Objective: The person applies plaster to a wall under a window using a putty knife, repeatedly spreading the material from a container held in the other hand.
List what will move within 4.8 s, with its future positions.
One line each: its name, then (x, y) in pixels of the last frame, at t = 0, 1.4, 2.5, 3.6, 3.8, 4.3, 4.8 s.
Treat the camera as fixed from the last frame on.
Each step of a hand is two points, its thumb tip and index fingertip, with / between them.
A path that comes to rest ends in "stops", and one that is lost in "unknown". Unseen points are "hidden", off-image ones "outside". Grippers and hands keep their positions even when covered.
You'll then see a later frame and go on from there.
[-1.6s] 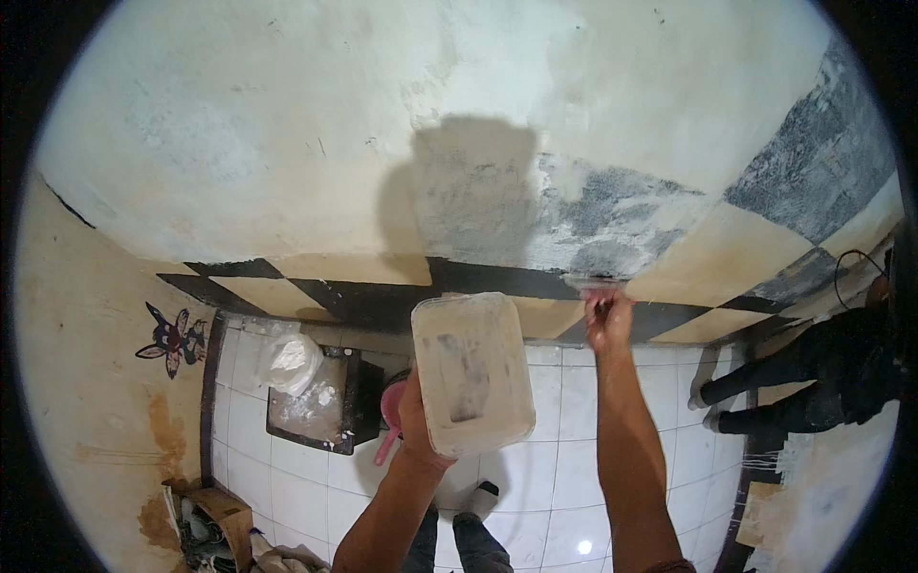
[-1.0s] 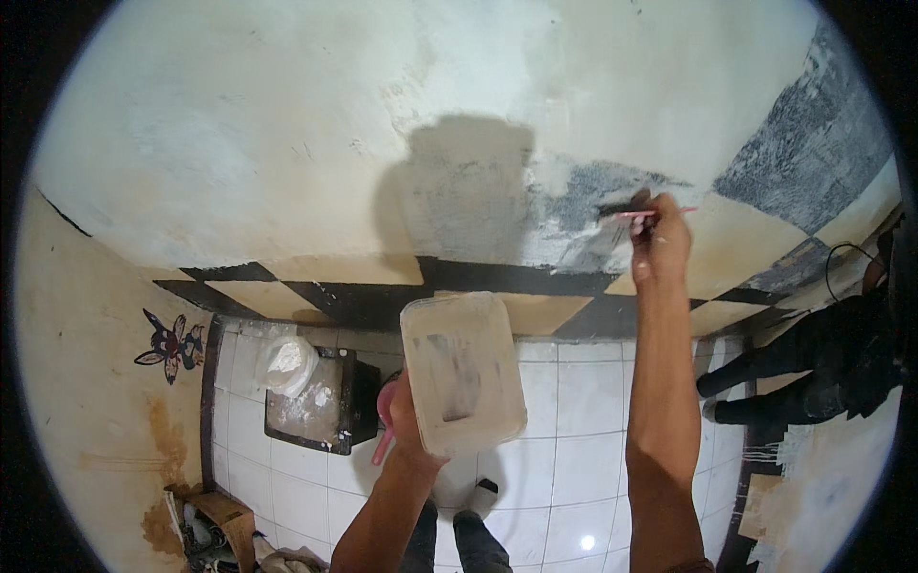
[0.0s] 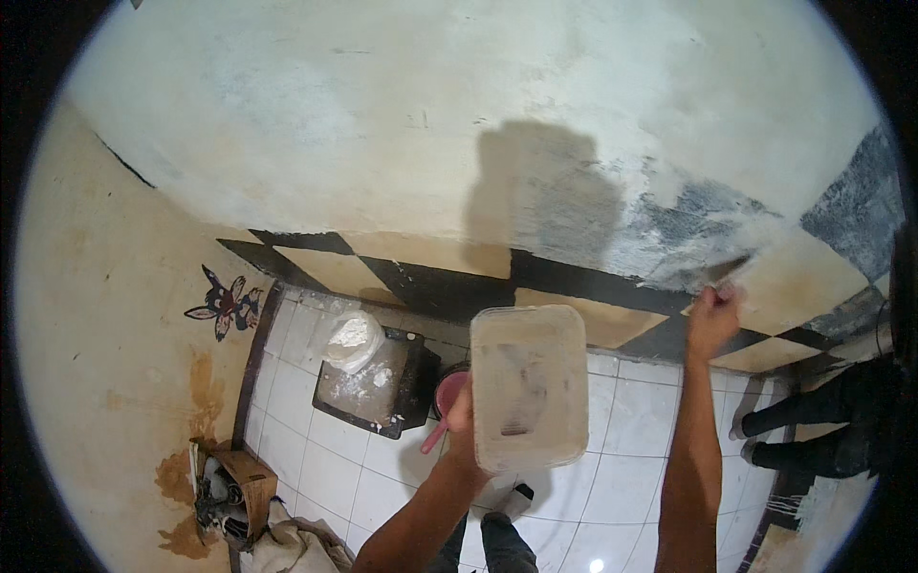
clear plastic plaster container: (529, 388) (513, 396) (488, 398) (475, 409) (473, 414) (425, 400) (315, 361)
red plastic putty knife: (729, 278) (650, 292) (595, 243) (598, 227) (636, 268) (520, 194) (339, 342)
left hand: (473, 383)/(507, 364) (459, 392)/(493, 373) (442, 399)/(469, 380) (426, 409)/(461, 388) (422, 414)/(456, 394) (379, 393)/(413, 373) (269, 345)/(321, 318)
right hand: (710, 290)/(713, 293) (631, 291)/(641, 288) (589, 266)/(599, 262) (582, 246)/(594, 238) (623, 280)/(631, 281) (516, 228)/(521, 222) (355, 341)/(357, 319)

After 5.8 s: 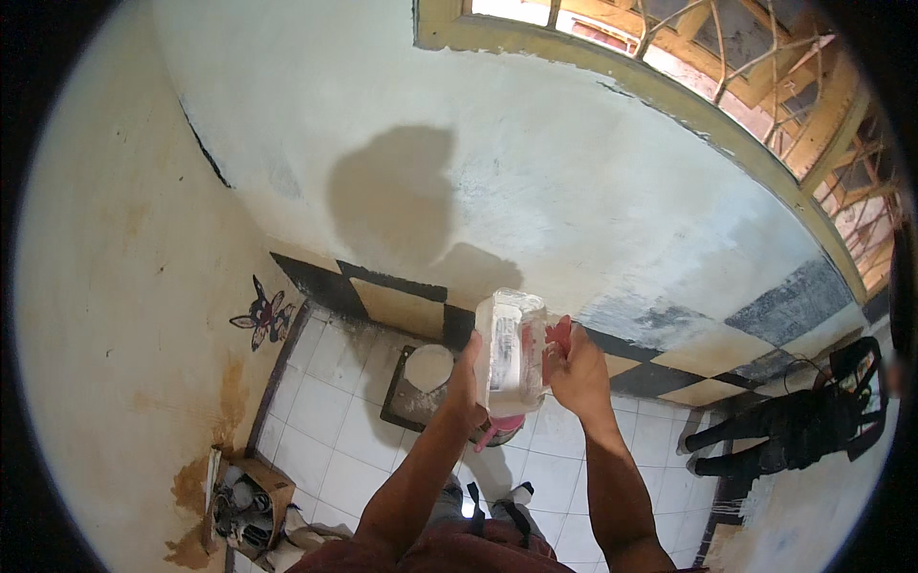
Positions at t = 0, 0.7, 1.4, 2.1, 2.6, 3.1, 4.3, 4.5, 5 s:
clear plastic plaster container: (511, 352) (519, 334) (554, 330) (590, 315) (587, 315) (577, 311) (567, 304) (536, 305) (493, 303)
red plastic putty knife: (545, 350) (553, 341) (591, 318) (664, 297) (747, 228) (718, 211) (792, 248) (780, 235) (697, 200)
left hand: (476, 333)/(510, 326) (488, 310)/(524, 314) (530, 307)/(559, 298) (568, 287)/(602, 288) (556, 288)/(593, 283) (547, 289)/(582, 278) (530, 277)/(572, 269) (496, 282)/(535, 266) (446, 286)/(488, 266)
right hand: (556, 346)/(561, 341) (565, 333)/(566, 336) (605, 311)/(600, 301) (677, 307)/(669, 301) (719, 231)/(730, 236) (693, 229)/(707, 215) (787, 252)/(789, 257) (774, 231)/(770, 238) (705, 207)/(704, 204)

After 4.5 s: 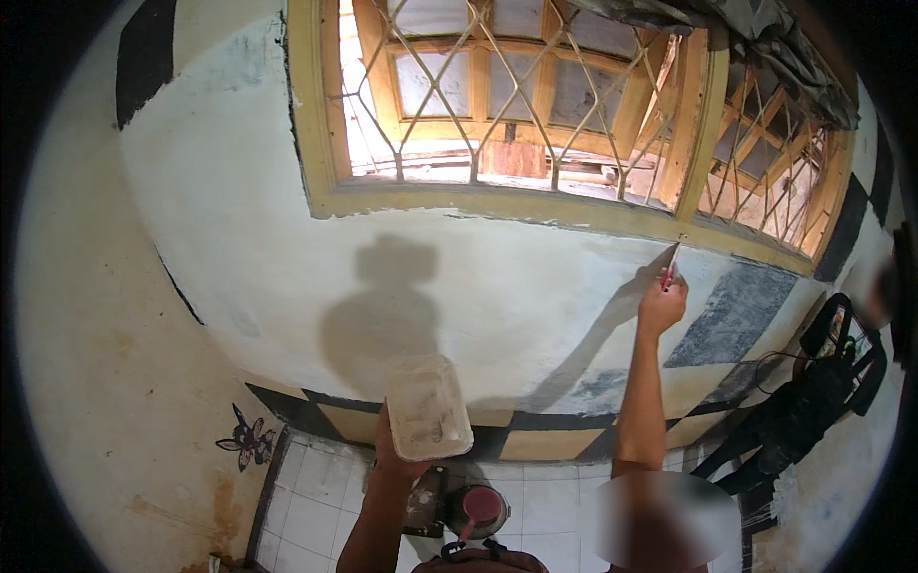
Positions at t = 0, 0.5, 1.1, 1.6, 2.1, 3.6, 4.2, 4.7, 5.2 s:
clear plastic plaster container: (427, 408) (394, 412) (402, 411) (432, 415) (416, 420) (373, 415) (373, 417) (377, 416) (387, 415)
red plastic putty knife: (671, 268) (568, 277) (560, 289) (579, 292) (682, 282) (524, 280) (559, 259) (546, 280) (600, 271)
left hand: (389, 396)/(422, 378) (356, 404)/(386, 385) (400, 426)/(393, 389) (438, 424)/(426, 391) (385, 417)/(408, 397) (333, 409)/(366, 395) (335, 408)/(367, 391) (339, 406)/(373, 392) (349, 408)/(383, 392)
right hand: (663, 268)/(664, 275) (577, 281)/(576, 278) (551, 314)/(543, 288) (578, 318)/(569, 295) (671, 297)/(672, 295) (531, 309)/(516, 285) (546, 264)/(557, 258) (533, 306)/(533, 289) (579, 300)/(580, 283)

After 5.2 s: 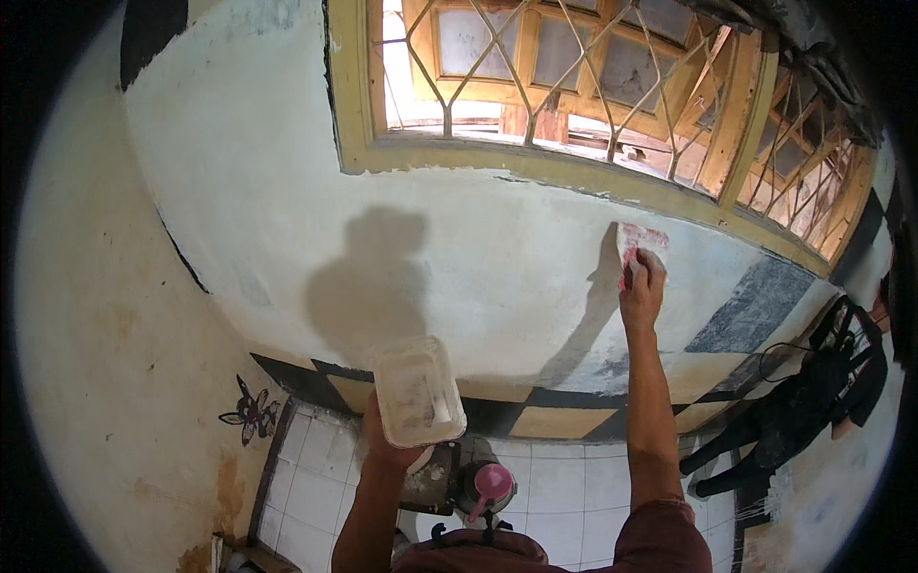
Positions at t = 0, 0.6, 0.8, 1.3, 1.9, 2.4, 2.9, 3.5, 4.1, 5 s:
clear plastic plaster container: (419, 391) (434, 398) (428, 397) (409, 394) (424, 400) (428, 406) (432, 408) (428, 406) (436, 416) (432, 406)
red plastic putty knife: (641, 249) (729, 260) (603, 230) (460, 329) (459, 395) (458, 394) (459, 397) (460, 391) (445, 394) (441, 393)
left hand: (378, 383)/(415, 366) (391, 390)/(427, 372) (381, 390)/(417, 370) (385, 386)/(411, 363) (385, 385)/(422, 373) (392, 393)/(425, 381) (395, 388)/(434, 378) (394, 387)/(432, 378) (403, 392)/(439, 383) (396, 383)/(436, 375)
right hand: (618, 277)/(621, 260) (721, 266)/(729, 265) (582, 232)/(594, 227) (475, 328)/(482, 321) (471, 389)/(482, 382) (472, 389)/(481, 386) (472, 390)/(484, 388) (474, 379)/(477, 378) (454, 387)/(451, 381) (453, 384)/(453, 382)

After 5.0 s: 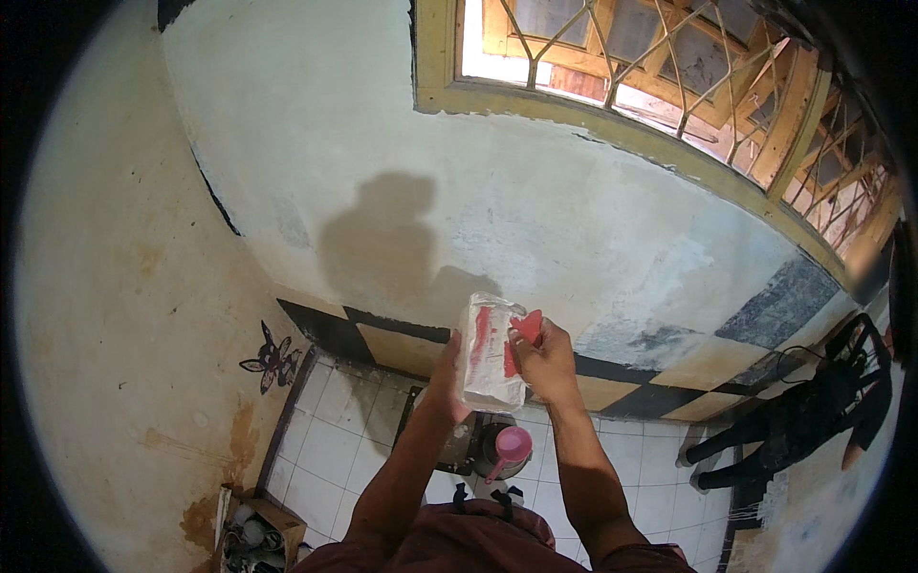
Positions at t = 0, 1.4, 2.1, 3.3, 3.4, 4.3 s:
clear plastic plaster container: (492, 355) (525, 353) (513, 346) (475, 350) (471, 349) (463, 353)
red plastic putty knife: (502, 342) (623, 319) (670, 258) (704, 247) (688, 242) (680, 234)
left hand: (459, 328)/(497, 324) (492, 331)/(530, 329) (482, 340)/(512, 324) (441, 339)/(477, 323) (436, 339)/(473, 323) (424, 343)/(464, 328)
right hand: (516, 334)/(515, 332) (631, 330)/(634, 324) (656, 279)/(662, 264) (690, 247)/(691, 258) (672, 242)/(673, 252) (671, 241)/(673, 242)

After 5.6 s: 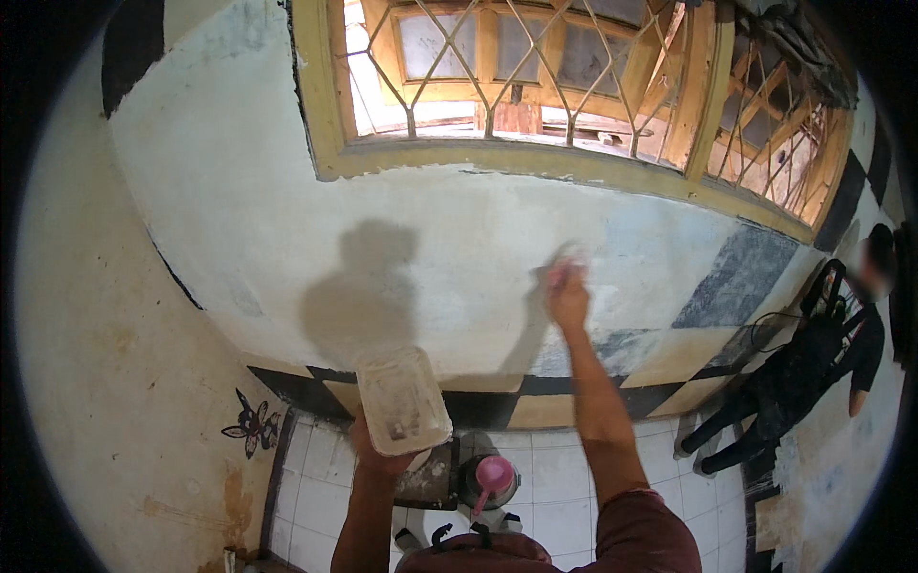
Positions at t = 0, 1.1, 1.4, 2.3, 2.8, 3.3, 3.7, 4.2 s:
clear plastic plaster container: (403, 401) (416, 396) (408, 396) (408, 396) (389, 401) stops
red plastic putty knife: (568, 268) (707, 266) (602, 261) (680, 299) (544, 295) (605, 280) (531, 297) (551, 251)
left hand: (360, 398)/(394, 378) (400, 403)/(412, 376) (396, 407)/(403, 380) (368, 395)/(403, 377) (354, 400)/(387, 381) (353, 404)/(380, 385) (346, 405)/(381, 384) (388, 422)/(382, 383)
right hand: (561, 280)/(573, 266) (705, 271)/(706, 273) (597, 274)/(601, 271) (665, 305)/(669, 303) (541, 294)/(546, 289) (608, 279)/(616, 281) (528, 320)/(524, 307) (545, 257)/(556, 256)

